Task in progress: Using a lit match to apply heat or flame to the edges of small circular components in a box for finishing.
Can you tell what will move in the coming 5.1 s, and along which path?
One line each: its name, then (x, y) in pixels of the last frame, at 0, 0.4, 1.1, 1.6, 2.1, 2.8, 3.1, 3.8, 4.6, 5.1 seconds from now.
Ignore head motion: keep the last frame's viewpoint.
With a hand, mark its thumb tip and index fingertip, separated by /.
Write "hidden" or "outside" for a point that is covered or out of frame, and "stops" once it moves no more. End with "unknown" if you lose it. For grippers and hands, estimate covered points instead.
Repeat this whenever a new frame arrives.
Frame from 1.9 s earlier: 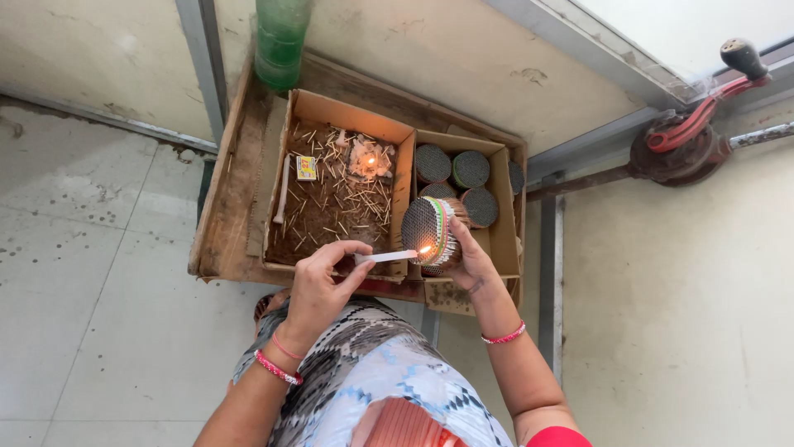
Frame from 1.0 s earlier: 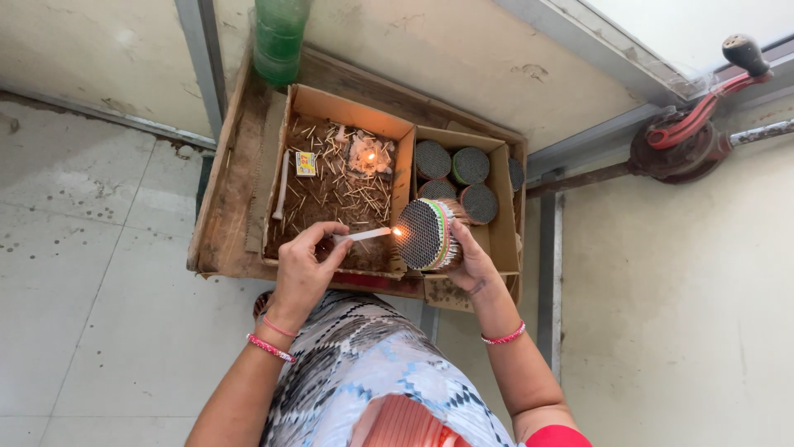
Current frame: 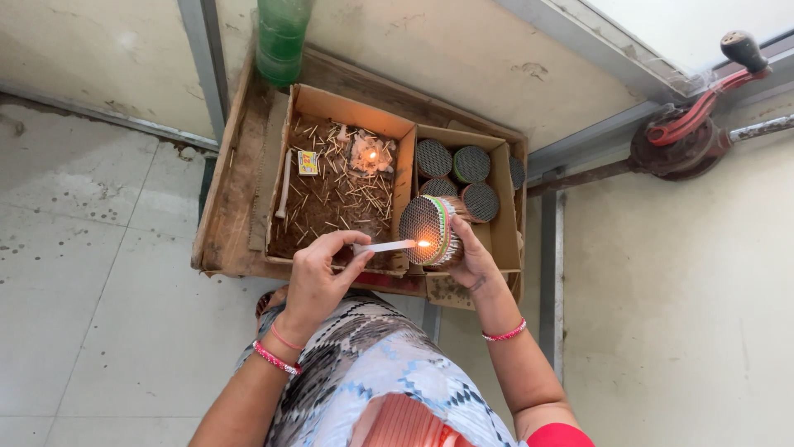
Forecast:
thin white lit candle: (385, 247) (381, 249) (371, 227) (361, 228) (369, 237) (379, 256) (366, 229) (335, 255) (294, 230) (417, 172)
round bundle with green band: (433, 230) (437, 228) (424, 245) (421, 245) (429, 243) (436, 235) (438, 242) (496, 240) (473, 238) (473, 238)
round bundle with orange band: (438, 189) (438, 189) (438, 189) (438, 189) (438, 189) (438, 189) (438, 189) (438, 189) (419, 206) (401, 209)
left hand: (367, 253)/(363, 240) (365, 255)/(361, 243) (354, 236)/(348, 224) (345, 234)/(340, 224) (352, 245)/(347, 233) (363, 261)/(359, 247) (350, 236)/(346, 227) (318, 260)/(314, 252) (294, 257)/(291, 250) (410, 200)/(406, 191)
right hand: (457, 217)/(437, 215) (460, 216)/(440, 213) (444, 230)/(419, 231) (445, 234)/(424, 231) (449, 229)/(428, 230) (456, 223)/(437, 222) (451, 231)/(430, 230) (476, 240)/(468, 232) (402, 226)/(433, 188) unknown

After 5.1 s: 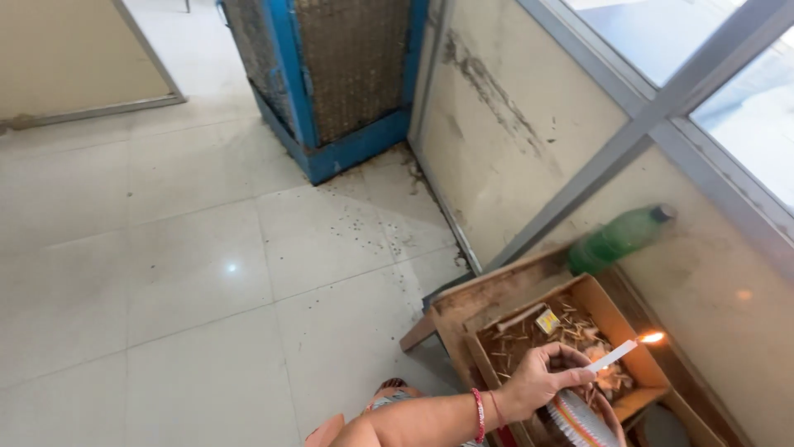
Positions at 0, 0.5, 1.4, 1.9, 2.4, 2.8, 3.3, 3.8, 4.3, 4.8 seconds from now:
thin white lit candle: (608, 359) (559, 326) (539, 357) (541, 361) (539, 359) (544, 365) (535, 357) (547, 369) (538, 361) (542, 361)
round bundle with orange band: (578, 378) (569, 371) (594, 396) (592, 394) (588, 392) (592, 389) (594, 392) (601, 386) stops
left hand: (588, 376)/(586, 366) (540, 334)/(541, 327) (518, 358)/(518, 347) (521, 360)/(519, 348) (520, 359)/(518, 347) (524, 365)/(524, 352) (517, 358)/(515, 344) (528, 368)/(526, 354) (522, 362)/(521, 348) (523, 362)/(523, 348)

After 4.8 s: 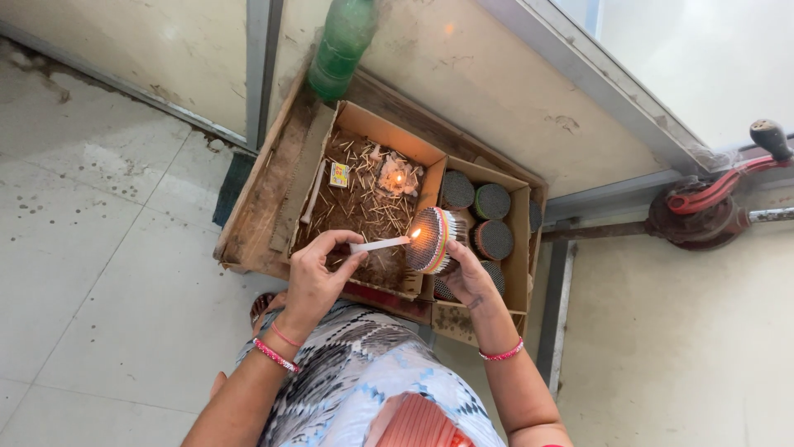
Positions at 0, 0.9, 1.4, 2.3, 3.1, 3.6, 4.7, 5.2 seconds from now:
thin white lit candle: (380, 243) (389, 250) (381, 243) (382, 237) (395, 247) (392, 247) (387, 237) (396, 240)
round bundle with orange band: (434, 240) (441, 234) (441, 235) (443, 231) (449, 224) (450, 222) (447, 228) (445, 229)
left hand: (362, 254)/(358, 240) (372, 260)/(367, 244) (365, 253)/(361, 240) (371, 246)/(365, 231) (381, 256)/(376, 241) (378, 258)/(374, 243) (374, 247)/(370, 231) (381, 250)/(376, 235)
right hand: (453, 241)/(436, 238) (455, 234)/(437, 233) (458, 237)/(439, 235) (464, 232)/(445, 223) (463, 223)/(446, 220) (467, 222)/(449, 217) (466, 229)/(448, 222) (461, 230)/(444, 227)

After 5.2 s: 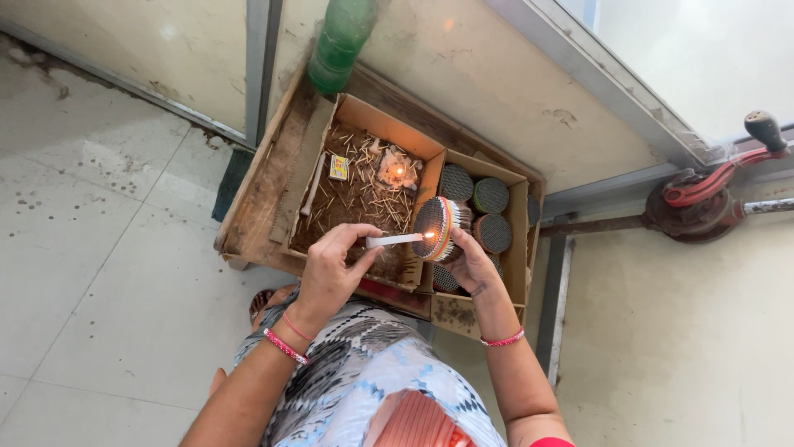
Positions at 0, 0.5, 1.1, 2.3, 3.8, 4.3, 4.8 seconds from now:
thin white lit candle: (395, 240) (394, 245) (380, 229) (395, 233) (384, 246) (385, 224) (391, 240)
round bundle with orange band: (442, 228) (444, 227) (436, 232) (426, 237) (443, 228) (433, 236) (441, 232)
left hand: (379, 249)/(375, 234) (381, 256)/(377, 240) (367, 240)/(363, 223) (378, 243)/(373, 225) (371, 255)/(366, 239) (370, 234)/(365, 218) (376, 248)/(372, 232)

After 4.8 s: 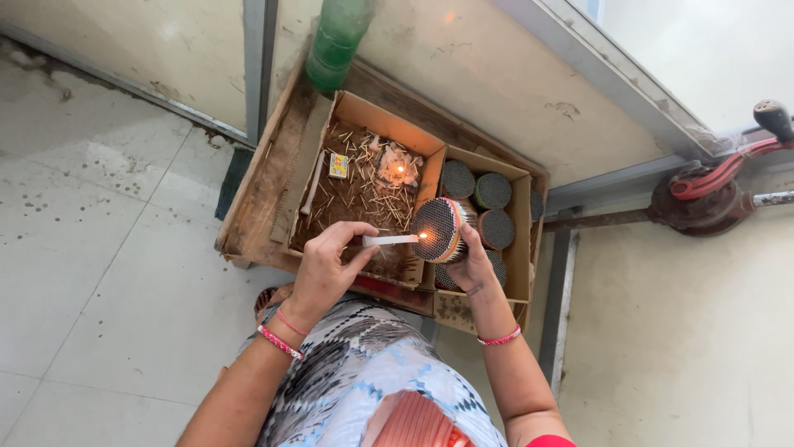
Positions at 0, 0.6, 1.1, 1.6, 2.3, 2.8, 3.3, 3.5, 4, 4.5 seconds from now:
thin white lit candle: (390, 240) (393, 221) (391, 198) (411, 185) (415, 172) (421, 163) (444, 171) (430, 178) (424, 170) (410, 173)
round bundle with orange band: (444, 230) (427, 241) (404, 246) (403, 235) (413, 222) (415, 208) (439, 228) (416, 243) (413, 229) (412, 229)
left hand: (376, 248)/(371, 232) (378, 234)/(372, 217) (370, 222)/(371, 216) (380, 184)/(371, 136) (406, 177)/(386, 126) (403, 179)/(381, 122) (329, 211)/(330, 208) (370, 239)/(360, 175) (402, 174)/(395, 98) (404, 186)/(394, 112)
right hand: (465, 224)/(441, 215) (453, 234)/(430, 226) (436, 233)/(391, 216) (407, 226)/(388, 212) (424, 190)/(394, 180) (429, 191)/(397, 182) (489, 193)/(436, 183) (466, 218)/(404, 206) (425, 219)/(403, 199) (419, 214)/(400, 196)

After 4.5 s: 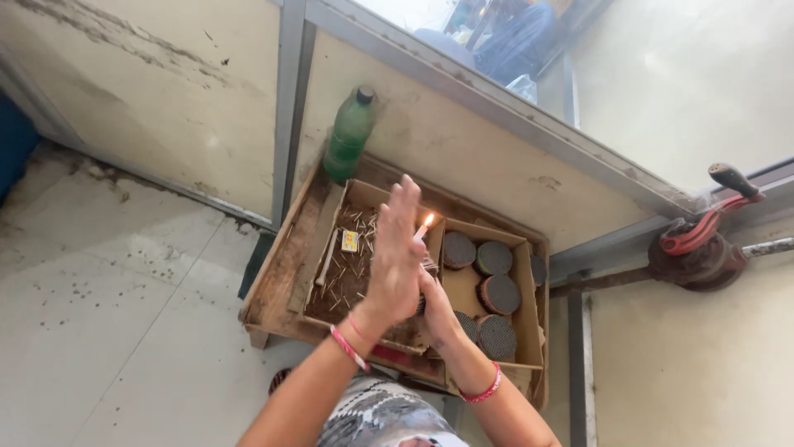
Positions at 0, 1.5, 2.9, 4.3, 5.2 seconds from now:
thin white lit candle: (421, 233) (404, 289) (405, 293) stops
round bundle with orange band: (423, 283) (432, 304) (439, 300) (444, 302) (446, 299)
left hand: (416, 240)/(406, 183) (381, 298)/(384, 284) (384, 302)/(385, 289) stops
right hand: (429, 269)/(412, 254) (448, 298)/(428, 293) (458, 292)/(438, 291) (465, 292)/(444, 290) (465, 290)/(446, 289)

